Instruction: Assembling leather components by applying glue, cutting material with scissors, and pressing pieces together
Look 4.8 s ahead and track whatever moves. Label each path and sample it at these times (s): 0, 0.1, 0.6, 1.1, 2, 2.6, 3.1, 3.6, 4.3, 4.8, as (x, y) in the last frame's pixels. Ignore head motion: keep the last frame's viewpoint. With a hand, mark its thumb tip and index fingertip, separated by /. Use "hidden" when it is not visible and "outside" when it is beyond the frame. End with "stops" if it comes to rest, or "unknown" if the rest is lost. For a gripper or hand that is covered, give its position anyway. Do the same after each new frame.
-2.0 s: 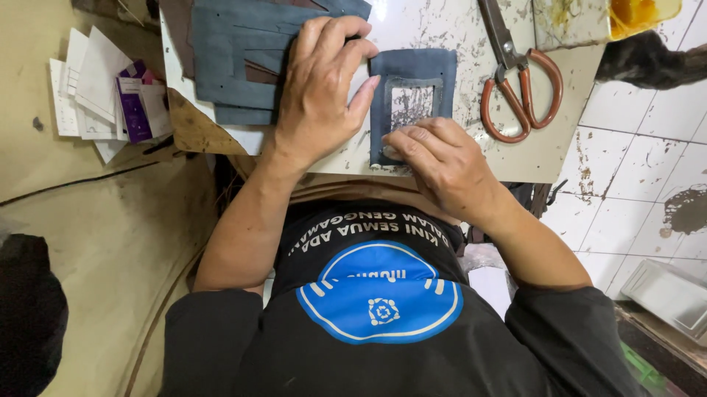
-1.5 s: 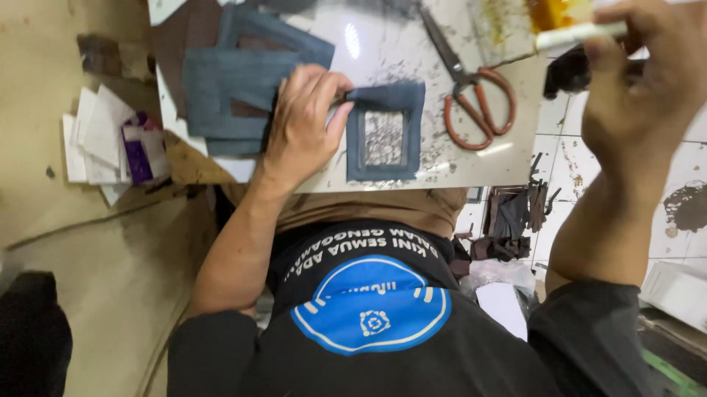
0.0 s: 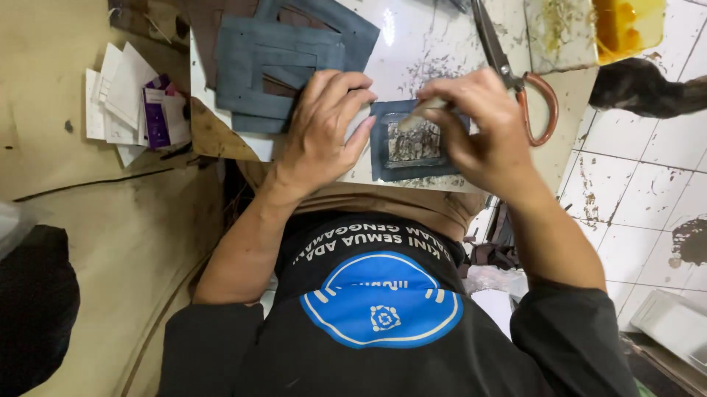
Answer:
blue leather frame: (420, 140) (417, 140) (421, 138) (420, 139) (421, 138) (427, 135) (406, 124) stops
white glue applicator stick: (420, 112) (403, 110) (394, 129) (393, 158) (404, 175) (538, 80) (523, 82) stops
left hand: (375, 116)/(372, 93) (374, 117)/(371, 96) (374, 116)/(370, 100) (374, 116)/(368, 103) (374, 116)/(369, 107) (380, 115)/(384, 111) (358, 122)/(341, 106) (364, 153)/(337, 139) (399, 32)/outside outside
right hand: (426, 110)/(422, 95) (405, 107)/(402, 94) (398, 118)/(391, 116) (397, 158)/(384, 145) (403, 171)/(399, 162) (540, 103)/(534, 89) (515, 106)/(516, 87) (448, 131)/(447, 113) (474, 121)/(470, 106) (470, 120)/(475, 103)

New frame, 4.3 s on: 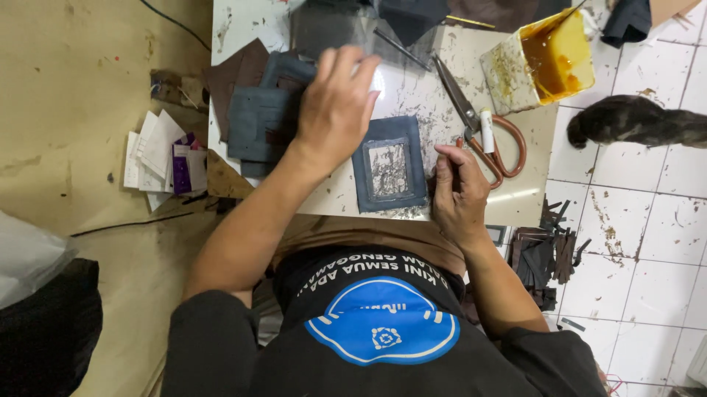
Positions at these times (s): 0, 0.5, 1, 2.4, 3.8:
clear plastic sheet: (329, 33) (383, 53) (398, 84) (398, 156) (384, 163)
left hand: (375, 93)/(377, 59) (390, 57)/(389, 57) (385, 79)/(381, 74) (399, 165)/(395, 162) (366, 170)/(357, 183)
right hand: (443, 160)/(437, 148) (439, 159)/(442, 145) (448, 156)/(448, 143) (425, 166)/(428, 156) (404, 164)/(398, 153)

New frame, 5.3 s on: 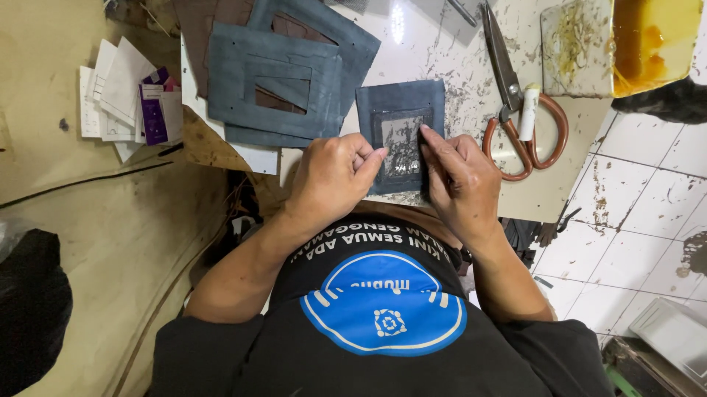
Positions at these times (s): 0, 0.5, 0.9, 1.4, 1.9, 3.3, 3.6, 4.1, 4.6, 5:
blue leather frame: (402, 137) (401, 137) (403, 135) (405, 138) (402, 144) (411, 160) (411, 160) (411, 160) (411, 160) (434, 158)
clear plastic sheet: (402, 147) (401, 147) (405, 145) (407, 149) (406, 156) hidden (422, 224) (422, 224) (422, 224) (448, 196)
left hand: (381, 152)/(368, 169) (381, 152)/(366, 167) (375, 161)/(367, 156) (392, 157)/(400, 133) (394, 158)/(398, 139) (307, 155)/(316, 140) (380, 153)/(365, 128) (320, 153)/(311, 135) (371, 177)/(354, 128) (384, 164)/(356, 104)
right hand: (427, 150)/(420, 132) (428, 151)/(420, 132) (456, 147)/(457, 129) (423, 145)/(423, 129) (439, 123)/(427, 108) (336, 163)/(346, 72) (471, 126)/(439, 33) (328, 104)/(332, 3) (604, 93)/(544, 59) (462, 187)/(458, 164)

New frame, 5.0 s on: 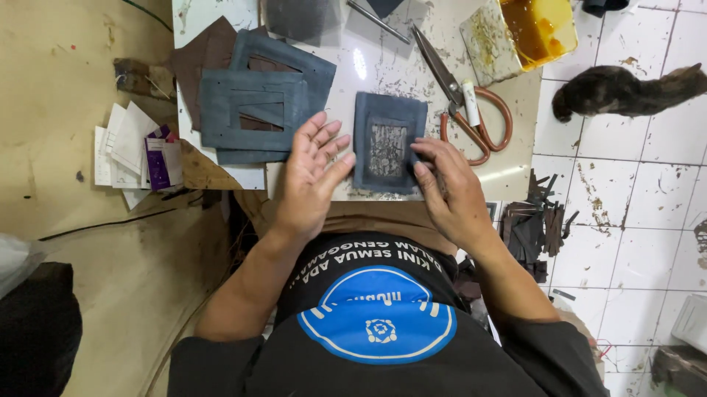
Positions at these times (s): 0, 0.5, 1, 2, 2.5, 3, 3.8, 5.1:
blue leather frame: (389, 144) (383, 136) (376, 121) (369, 121) (371, 121) (373, 122) (379, 131) (376, 136)
orange-handled scissors: (456, 97) (456, 101) (455, 94) (404, 215) (398, 212) (395, 213) (391, 208) (468, 141)
clear plastic sheet: (388, 151) (380, 147) (370, 132) (364, 124) (367, 124) (369, 126) (377, 135) (375, 139)
left hand: (350, 157)/(320, 115) (363, 172)/(316, 104) (348, 154)/(338, 117) (332, 144)/(333, 130) (336, 145)/(337, 131) (337, 146)/(338, 132) (341, 156)/(344, 144) (347, 147)/(347, 147)
right hand: (418, 166)/(412, 147) (469, 144)/(479, 142) (474, 147)/(496, 119) (455, 217)/(391, 226) (446, 210)/(382, 222) (430, 219)/(378, 220) (417, 216)/(373, 214) (461, 166)/(473, 126)

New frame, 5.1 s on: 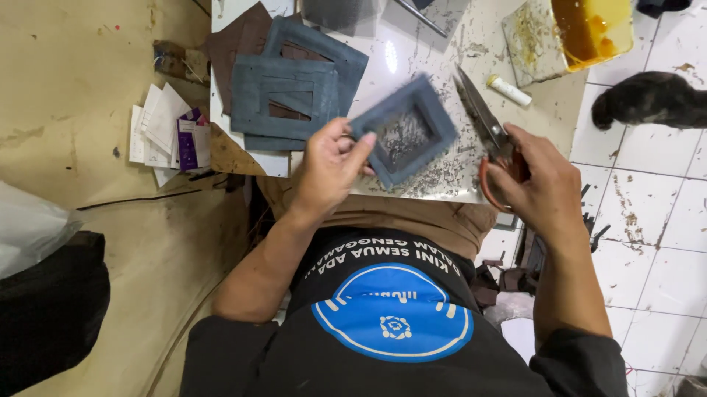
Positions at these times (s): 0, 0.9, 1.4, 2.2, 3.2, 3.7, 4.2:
blue leather frame: (402, 130) (397, 124) (393, 127) (393, 127) (404, 126) (513, 185) (662, 175)
orange-handled scissors: (498, 141) (488, 116) stops
clear plastic sheet: (401, 133) (398, 131) (395, 140) hidden (405, 132) (511, 199) (666, 176)
left hand: (372, 139)/(372, 139) (383, 149)/(379, 114) (372, 168)/(367, 160) (386, 186)/(381, 179) (395, 127)/(358, 75) (500, 193)/(515, 144) (509, 180)/(522, 149)
right hand: (489, 167)/(506, 126) (409, 87)/(395, 51) (307, 78)/(296, 15) (347, 127)/(343, 34) (486, 124)/(466, 99) (509, 205)/(536, 182) (693, 187)/(703, 181)

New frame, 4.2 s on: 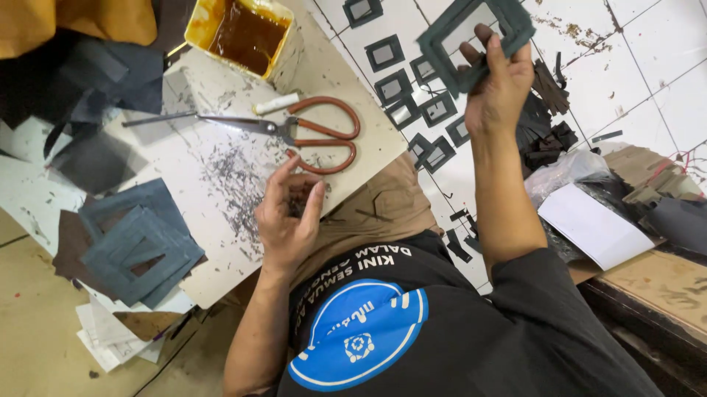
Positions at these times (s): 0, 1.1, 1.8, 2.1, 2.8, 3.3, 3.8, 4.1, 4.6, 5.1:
white glue applicator stick: (276, 105) (276, 105) (280, 114) (281, 118) (279, 118) (284, 130) (269, 16) (262, 22) (275, 26) (305, 53)
blue leather frame: (135, 256) (135, 256) (135, 256) (144, 266) (160, 285) (237, 212) (246, 208) (248, 206) (249, 206) (239, 212)
left hand: (320, 184)/(297, 160) (409, 239)/(380, 190) (191, 267)/(179, 256) (146, 254)/(113, 238) (99, 328)/(78, 332) (172, 222)/(153, 205) (178, 220)/(174, 206) (181, 218)/(175, 203) (183, 215)/(171, 199) (170, 219)/(153, 207)
right hand: (493, 36)/(506, 17) (372, 115)/(340, 62) (211, 164)/(198, 144) (254, 143)/(249, 128) (260, 154)/(244, 132) (251, 164)/(238, 148) (240, 39)/(221, 30) (235, 30)/(222, 26) (234, 23)/(213, 16) (257, 59)/(234, 49)

